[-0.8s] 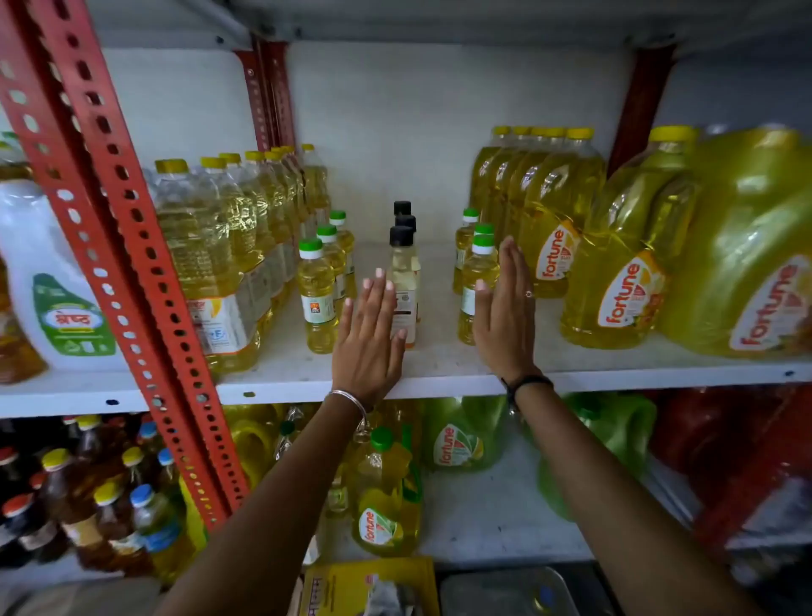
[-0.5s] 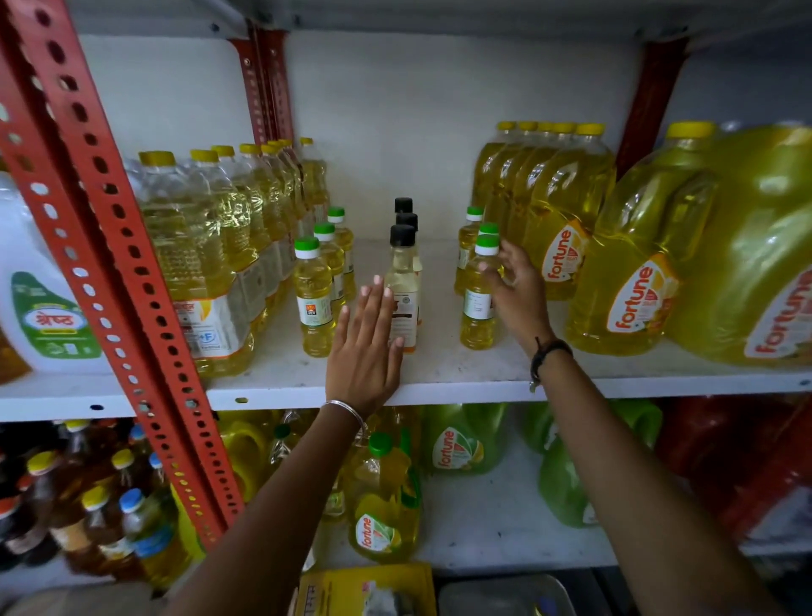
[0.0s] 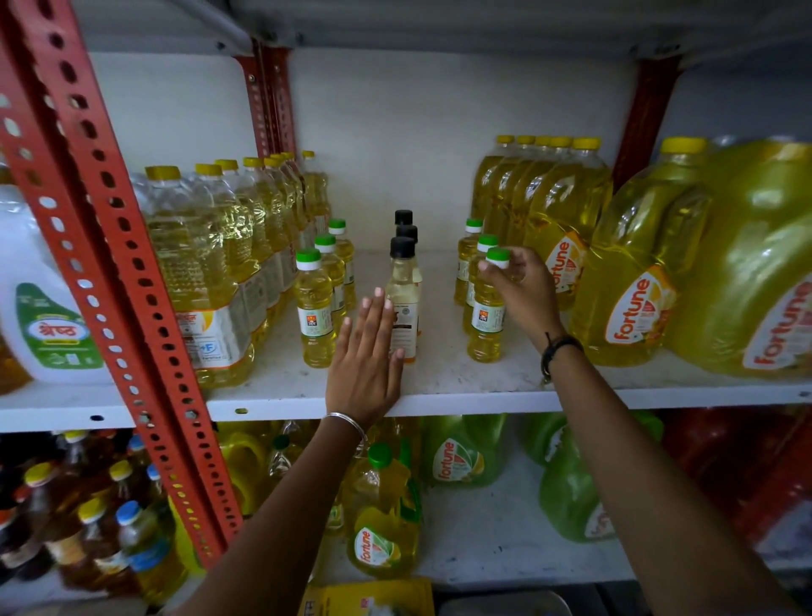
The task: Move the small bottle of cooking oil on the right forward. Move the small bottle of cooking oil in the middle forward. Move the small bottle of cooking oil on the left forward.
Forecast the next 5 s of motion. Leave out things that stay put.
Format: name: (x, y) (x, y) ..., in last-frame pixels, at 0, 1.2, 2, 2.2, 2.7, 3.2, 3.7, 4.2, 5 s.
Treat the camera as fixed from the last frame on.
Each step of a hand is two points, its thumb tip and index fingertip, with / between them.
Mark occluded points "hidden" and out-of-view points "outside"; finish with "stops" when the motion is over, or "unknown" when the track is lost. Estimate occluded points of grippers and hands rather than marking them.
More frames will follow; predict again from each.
small green-capped oil bottle: (488, 309) (501, 329) (510, 327) stops
small black-capped oil bottle: (402, 302) (402, 302) (402, 302) (402, 302) (402, 308) (400, 307) (409, 324) (410, 325) (411, 319)
left hand: (397, 343)/(380, 297) (395, 341)/(378, 298) (343, 343)/(328, 297) (325, 346)/(311, 299) (326, 347)/(313, 299) (326, 348)/(313, 299) (327, 347)/(313, 301) (327, 347)/(314, 302) (237, 318)/(225, 266)
right hand: (480, 264)/(497, 253) (496, 282)/(503, 268) (469, 261)/(488, 238) (409, 264)/(424, 238) (392, 270)/(412, 255) (386, 272)/(403, 269) (396, 286)/(411, 281) (397, 291)/(416, 281) (301, 272)/(320, 250)

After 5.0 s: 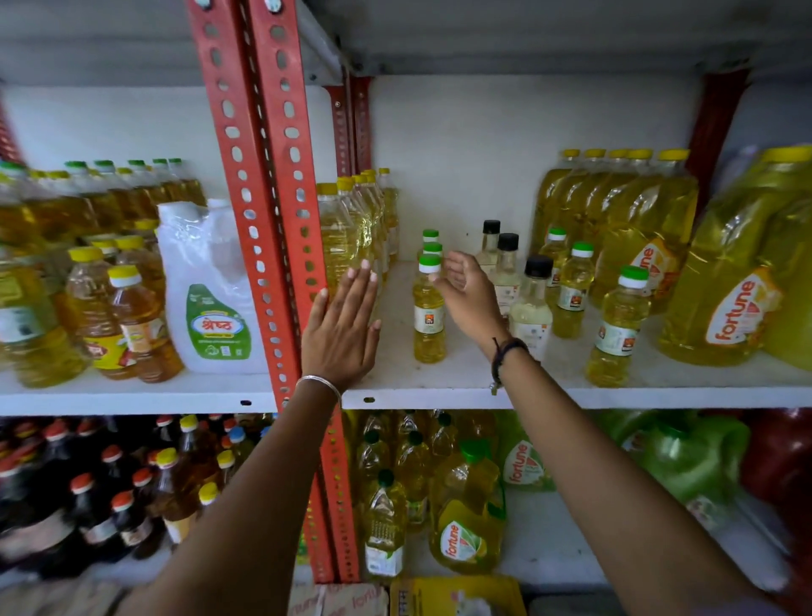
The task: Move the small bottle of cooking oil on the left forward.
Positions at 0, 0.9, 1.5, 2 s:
small green-capped oil bottle: (429, 311) (428, 311) (432, 324) (432, 330)
right hand: (430, 275)/(441, 255) (418, 276)/(429, 265) (423, 284)/(430, 275) (423, 289)/(430, 277)

